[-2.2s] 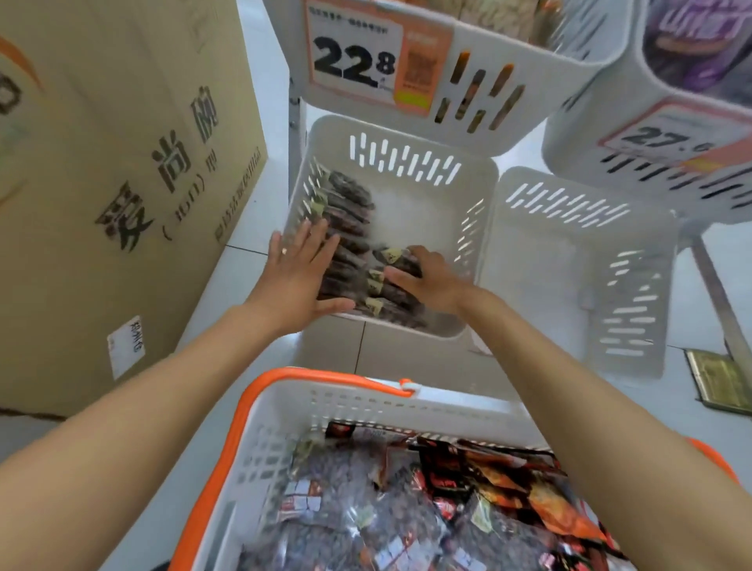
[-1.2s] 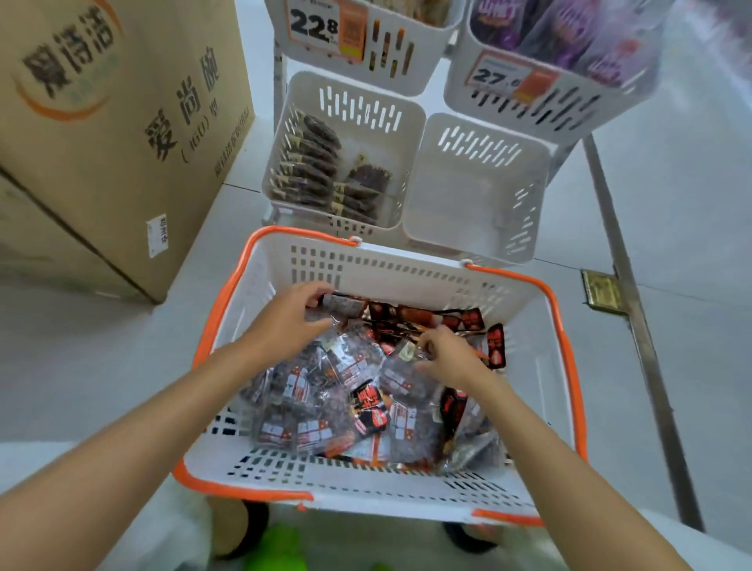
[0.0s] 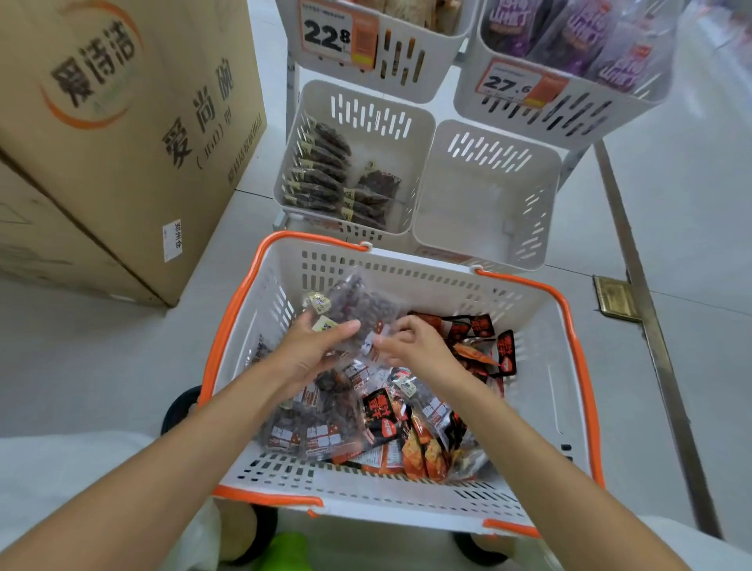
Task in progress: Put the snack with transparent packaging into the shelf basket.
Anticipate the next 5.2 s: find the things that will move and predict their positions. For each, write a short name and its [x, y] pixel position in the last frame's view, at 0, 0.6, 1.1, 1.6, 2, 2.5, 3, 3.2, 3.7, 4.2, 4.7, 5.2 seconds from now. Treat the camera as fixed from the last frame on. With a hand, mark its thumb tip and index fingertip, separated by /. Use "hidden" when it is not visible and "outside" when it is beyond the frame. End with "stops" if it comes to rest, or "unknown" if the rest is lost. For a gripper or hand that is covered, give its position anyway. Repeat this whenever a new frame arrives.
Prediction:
clear packet of dark snacks: [378, 184] [378, 184] [389, 172] [380, 200] [376, 195] [369, 191] stops
bunch of clear dark-snack packets: [356, 316] [369, 256] [469, 175] [467, 170] [391, 144] [375, 174] stops
left hand: [360, 328]/[346, 311] [368, 294]/[367, 256] [405, 174]/[390, 148] [392, 181]/[384, 188] [366, 195]/[374, 186] [346, 195]/[335, 148] [344, 198]/[336, 151] [345, 195]/[333, 149] [350, 261]/[344, 233] [316, 339]/[311, 311] [327, 372]/[321, 345] [377, 362]/[376, 364]
right hand: [369, 341]/[383, 336] [366, 274]/[387, 202] [463, 189]/[479, 159] [461, 185]/[482, 156] [390, 157]/[404, 129] [368, 175]/[373, 166] [362, 194]/[365, 170] [360, 191]/[368, 163] [364, 287]/[364, 254] [360, 390]/[366, 373] [350, 430]/[356, 370] [459, 390]/[464, 329]

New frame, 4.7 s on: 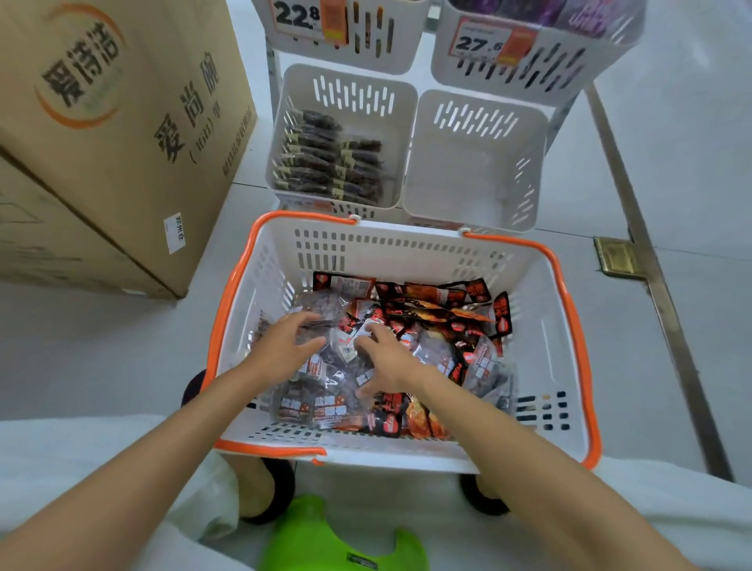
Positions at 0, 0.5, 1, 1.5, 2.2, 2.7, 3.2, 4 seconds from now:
bunch of clear dark-snack packets: [341, 344] [357, 337] [364, 317] [341, 284] [369, 127] [359, 133] stops
clear packet of dark snacks: hidden hidden hidden hidden hidden hidden [407, 324] [364, 347]
clear packet of dark snacks: hidden hidden hidden hidden hidden hidden [308, 293] [306, 310]
left hand: [325, 341]/[319, 317] [372, 327]/[373, 331] [378, 324]/[368, 309] [324, 260]/[333, 259] [344, 160]/[323, 108] [336, 166]/[315, 118] [336, 187]/[324, 159] [309, 307]/[303, 272]
right hand: [355, 396]/[357, 342] [454, 349]/[456, 292] [376, 291]/[382, 279] [370, 265]/[359, 251] [378, 142]/[384, 111] [348, 141]/[363, 136] [347, 176]/[349, 148] [369, 367]/[383, 339]

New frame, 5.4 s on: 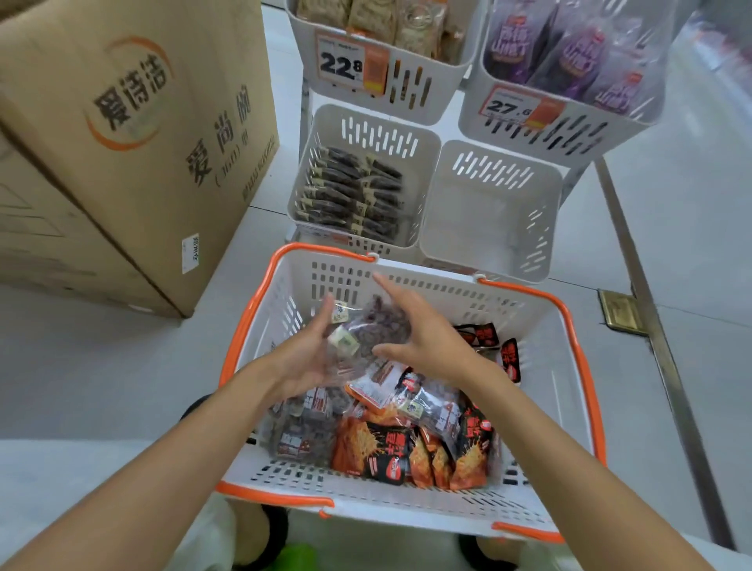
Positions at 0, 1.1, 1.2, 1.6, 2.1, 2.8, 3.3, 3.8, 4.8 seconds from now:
clear packet of dark snacks: [376, 327] [407, 167] [414, 158] [381, 164] stops
clear packet of dark snacks: [350, 341] [326, 181] [327, 181] [324, 183] [358, 133] [342, 142] stops
bunch of clear dark-snack packets: hidden hidden hidden hidden hidden hidden [304, 384] [294, 336] [308, 272]
left hand: [337, 297]/[366, 314] [312, 168]/[318, 168] [311, 170]/[317, 169] [305, 173]/[314, 176] [326, 178]/[301, 145] [338, 198]/[322, 168] [303, 284]/[302, 266] [299, 321]/[273, 285] [280, 233]/[302, 254]
right hand: [371, 349]/[376, 270] [420, 174]/[419, 160] [424, 163]/[423, 151] [369, 163]/[379, 154] [358, 144]/[360, 123] [349, 164]/[354, 148] [316, 386]/[319, 358] [283, 324]/[309, 315] [347, 276]/[343, 256]

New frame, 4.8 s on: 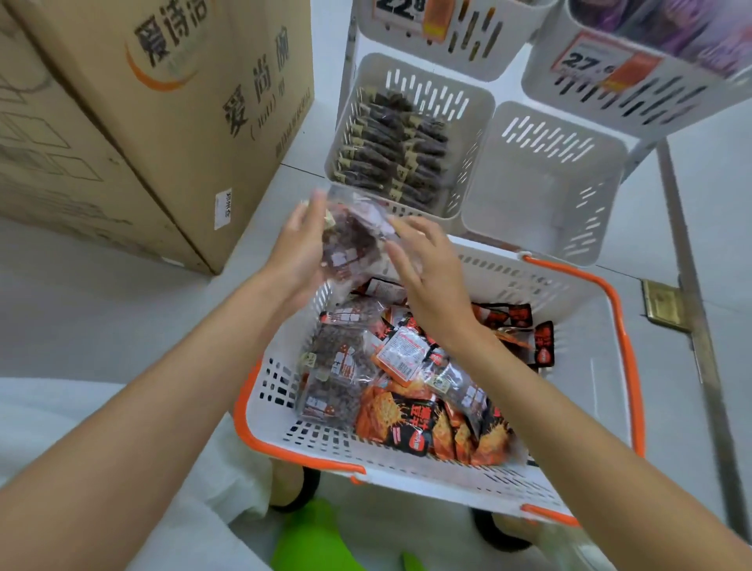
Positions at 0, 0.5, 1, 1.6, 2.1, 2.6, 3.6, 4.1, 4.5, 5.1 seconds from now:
bunch of clear dark-snack packets: [350, 235] [381, 226] [401, 125] [379, 120] [379, 113] stops
bunch of clear dark-snack packets: [341, 357] [341, 357] [341, 357] [341, 357] [341, 357] [398, 301] [391, 261] [398, 189] [372, 155] [376, 146]
left hand: [323, 191]/[342, 216] [384, 236]/[381, 217] [371, 111]/[356, 87] [362, 128]/[337, 91] [338, 241]/[335, 207] [436, 341]/[409, 275] [373, 221]/[401, 241] [386, 166]/[376, 160] [370, 129]/[347, 145] [374, 144]/[343, 109]
right hand: [391, 243]/[387, 221] [391, 220]/[396, 227] [399, 112]/[414, 114] [376, 130]/[417, 103] [341, 346]/[349, 307] [417, 277]/[403, 305] [401, 264]/[419, 254] [394, 193]/[412, 178] [373, 148]/[385, 143] [366, 148]/[399, 120]

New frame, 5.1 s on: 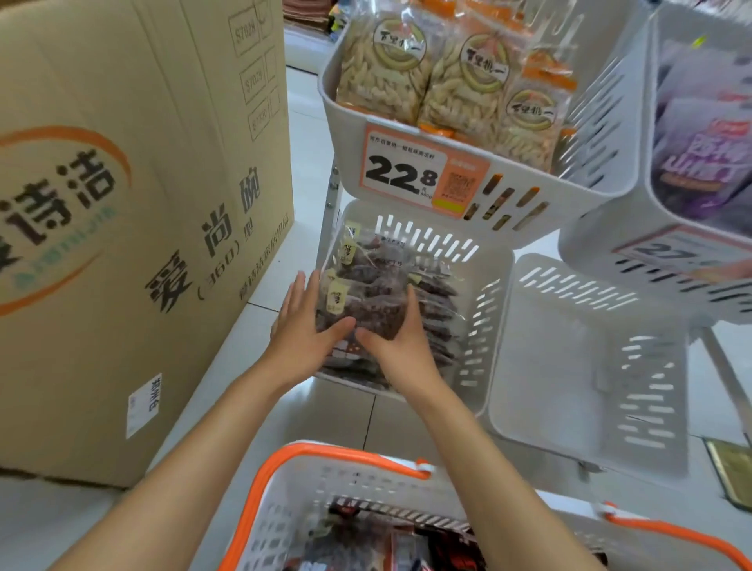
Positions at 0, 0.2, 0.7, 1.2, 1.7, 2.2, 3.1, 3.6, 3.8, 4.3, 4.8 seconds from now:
bunch of clear dark-snack packets: [367, 308] [360, 312] [359, 309] [355, 324] stops
bunch of clear dark-snack packets: [341, 547] [341, 547] [341, 547] [341, 547] [358, 534] [265, 536] outside [441, 411] [483, 334] [431, 298] [431, 301]
left hand: [365, 317]/[322, 264] [328, 347]/[335, 280] [338, 322]/[307, 271] [339, 454]/[330, 397] outside outside/[235, 556] outside [459, 426]/[414, 382] [387, 324]/[363, 263] [391, 345]/[367, 269] [381, 396]/[347, 310]
right hand: [353, 326]/[397, 278] [341, 332]/[406, 275] [351, 320]/[403, 263] [408, 492]/[399, 465] outside/[385, 553] outside outside [439, 462]/[476, 387] [486, 351]/[518, 315] [426, 299]/[481, 267] [430, 386]/[481, 333]

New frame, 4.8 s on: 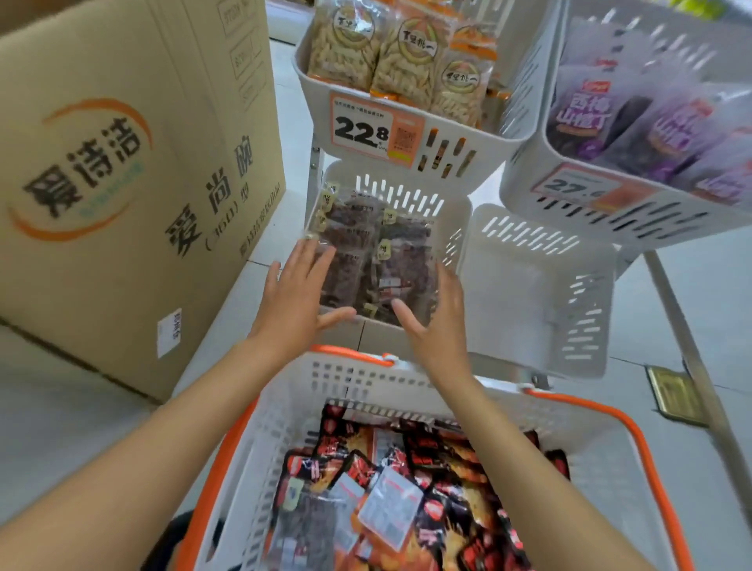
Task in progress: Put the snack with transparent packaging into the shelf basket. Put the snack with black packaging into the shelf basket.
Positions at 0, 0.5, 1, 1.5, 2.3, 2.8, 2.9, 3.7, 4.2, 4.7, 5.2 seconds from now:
bunch of clear dark-snack packets: [308, 524] [304, 530] [435, 510] [438, 519] [424, 441] [426, 276] [413, 273] [413, 269] [402, 275] [401, 275] [407, 302]
left hand: [357, 307]/[329, 244] [311, 461]/[295, 387] [436, 517]/[430, 489] [438, 488]/[431, 486] [422, 432]/[401, 405] [366, 277]/[354, 212] [355, 297]/[355, 221] [350, 299]/[352, 223] [380, 299]/[350, 216] [382, 300]/[351, 216] [406, 445]/[400, 378]
right hand: [394, 298]/[435, 259] [313, 548]/[327, 493] [515, 557]/[527, 488] [542, 530]/[560, 458] [422, 447]/[457, 355] [416, 267]/[429, 268] [395, 267]/[422, 268] [401, 270]/[432, 245] [383, 272]/[443, 226] [385, 303]/[440, 238] [395, 545]/[408, 466]

